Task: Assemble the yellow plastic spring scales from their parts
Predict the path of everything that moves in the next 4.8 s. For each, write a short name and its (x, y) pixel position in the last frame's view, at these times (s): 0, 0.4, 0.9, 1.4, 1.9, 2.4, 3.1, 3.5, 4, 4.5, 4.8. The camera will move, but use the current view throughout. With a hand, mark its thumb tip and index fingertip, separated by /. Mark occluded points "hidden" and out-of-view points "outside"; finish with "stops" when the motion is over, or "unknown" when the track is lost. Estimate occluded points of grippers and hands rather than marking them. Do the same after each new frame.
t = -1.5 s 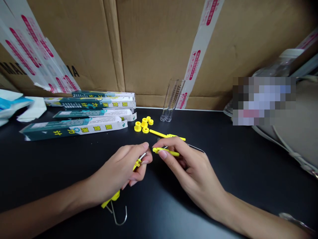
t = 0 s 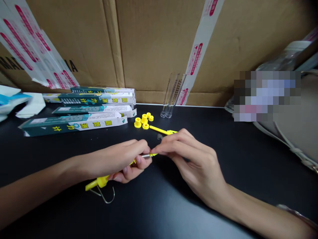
yellow rod with spring, cap and hook: (124, 168) (125, 169) (121, 168) (122, 173) (124, 177) (124, 176) (125, 174) (125, 175) (126, 175) (131, 171) (131, 172)
yellow slotted plastic rod with eyelet: (157, 153) (157, 153) (164, 148) (165, 152) (157, 161) (161, 156) (166, 157) (162, 157) (161, 156) (171, 151) (171, 152)
left hand: (150, 155)/(138, 162) (148, 154)/(137, 164) (149, 166)/(129, 163) (157, 170)/(132, 170) (157, 178)/(131, 180) (158, 174)/(129, 180) (159, 164)/(131, 181) (158, 164)/(130, 183) (161, 167)/(132, 180) (154, 148)/(144, 170) (154, 152)/(141, 172)
right hand: (168, 148)/(155, 155) (165, 148)/(155, 154) (168, 151)/(151, 156) (168, 155)/(156, 158) (171, 159)/(156, 163) (168, 155)/(157, 158) (167, 162)/(156, 160) (167, 157)/(155, 161) (167, 158)/(156, 161) (158, 155)/(154, 155) (152, 158)/(154, 164)

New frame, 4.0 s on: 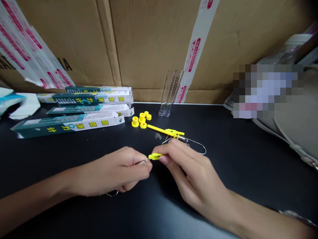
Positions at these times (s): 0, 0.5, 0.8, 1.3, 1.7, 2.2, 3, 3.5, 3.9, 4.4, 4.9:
yellow rod with spring, cap and hook: (122, 177) (128, 172) (127, 173) (135, 154) (132, 152) (132, 155) (129, 151) (132, 154) (131, 152) (131, 152) (128, 152)
yellow slotted plastic rod with eyelet: (158, 157) (168, 151) (168, 152) (174, 144) (172, 149) (170, 155) (167, 157) (168, 158) (167, 156) (167, 157) (169, 158)
left hand: (158, 168)/(128, 182) (151, 148)/(141, 171) (151, 152)/(138, 173) (146, 155)/(154, 146) (147, 155)/(147, 164) (149, 163)/(146, 173) (144, 162)/(141, 174) (148, 167)/(141, 176) (146, 163)/(140, 174) (147, 161)/(140, 173) (146, 162)/(143, 171)
right hand: (164, 158)/(152, 161) (155, 155)/(151, 155) (149, 159)/(151, 164) (156, 145)/(162, 155) (150, 155)/(156, 161) (150, 164)/(154, 169) (150, 162)/(150, 168) (150, 164)/(152, 173) (149, 161)/(154, 173) (149, 163)/(145, 170) (148, 162)/(148, 165)

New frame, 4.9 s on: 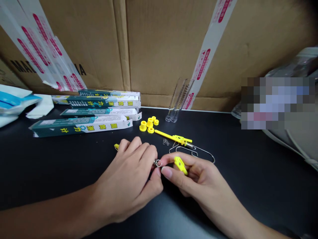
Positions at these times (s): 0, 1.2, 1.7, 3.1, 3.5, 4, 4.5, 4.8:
yellow rod with spring, cap and hook: (138, 156) (142, 160) (141, 159) (143, 155) (144, 153) (141, 151) stops
yellow slotted plastic rod with eyelet: (181, 166) (183, 165) (181, 159) (184, 157) (182, 160) (178, 160) (175, 163) (175, 169)
left hand: (156, 167)/(152, 177) (154, 168)/(150, 181) (154, 168)/(148, 180) (160, 164)/(161, 171) (159, 163)/(157, 175) (157, 159)/(156, 174) (158, 159)/(150, 176) (156, 161)/(148, 179)
right hand: (160, 168)/(157, 171) (159, 169)/(165, 181) (159, 166)/(165, 173) (165, 160)/(165, 171) (164, 162)/(161, 173) (165, 161)/(158, 163) (172, 163)/(163, 168) (167, 168)/(159, 175)

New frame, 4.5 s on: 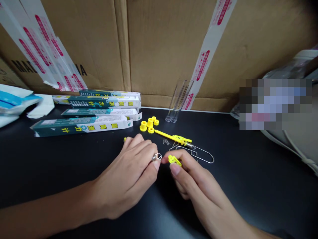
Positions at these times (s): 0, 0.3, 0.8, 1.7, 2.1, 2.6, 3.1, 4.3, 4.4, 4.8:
yellow rod with spring, cap and hook: (142, 151) (142, 152) (141, 154) (140, 155) (139, 156) (141, 157) (142, 157) stops
yellow slotted plastic rod with eyelet: (175, 162) (175, 168) (174, 169) (173, 171) (171, 170) (170, 170) (171, 169) (181, 166) (180, 167) (182, 165)
left hand: (159, 158)/(151, 174) (157, 160)/(149, 177) (159, 165)/(146, 180) (159, 170)/(150, 184) (161, 171)/(153, 185) (161, 172)/(153, 188) (163, 172)/(155, 186) (157, 171)/(155, 181) stops
right hand: (172, 162)/(163, 167) (168, 167)/(159, 174) (169, 172)/(157, 179) (167, 175)/(168, 192) (166, 174)/(168, 195) (164, 174)/(176, 197) (166, 171)/(176, 193) (160, 171)/(168, 181) (158, 173)/(169, 182) (162, 175)/(170, 182)

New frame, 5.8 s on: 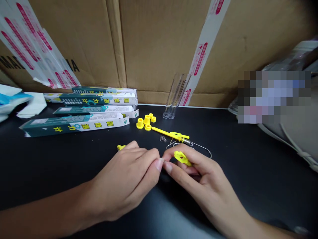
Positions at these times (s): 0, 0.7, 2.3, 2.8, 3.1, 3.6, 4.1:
yellow slotted plastic rod with eyelet: (183, 159) (183, 155) (166, 155) (166, 154) (166, 154) (178, 154) (181, 157)
left hand: (158, 160)/(152, 179) (155, 151)/(154, 180) (150, 153)/(149, 162) (154, 150)/(149, 161) unknown
right hand: (164, 161)/(163, 170) (163, 156)/(161, 160) (167, 162)/(164, 171) (167, 161)/(164, 168) (166, 162)/(162, 168) (167, 162)/(160, 153) (163, 159)/(168, 176)

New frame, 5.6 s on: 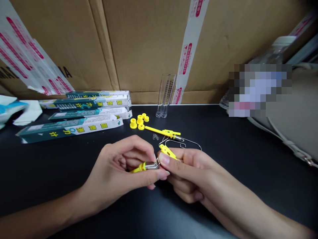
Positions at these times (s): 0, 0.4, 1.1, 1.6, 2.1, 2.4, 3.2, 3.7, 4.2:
yellow rod with spring, cap and hook: (139, 169) (137, 171) (133, 162) (133, 161) (133, 160) (134, 160) (136, 160) stops
yellow slotted plastic rod with eyelet: (169, 153) (169, 156) (168, 153) (172, 158) (171, 159) (169, 159) (161, 154) (163, 150) (166, 150)
left hand: (166, 175)/(153, 166) (161, 179)/(158, 173) (158, 163)/(149, 158) (158, 161)/(149, 156) (157, 158)/(148, 154) (157, 160)/(149, 156) (157, 158)/(153, 159) (160, 161)/(153, 157) (161, 162)/(152, 154)
right hand: (158, 154)/(172, 180) (158, 155)/(170, 184) (167, 161)/(162, 152) (167, 161)/(164, 162) (167, 162)/(160, 162) (164, 163)/(160, 166) (161, 158)/(161, 171) (167, 150)/(166, 168) (170, 154)/(160, 155)

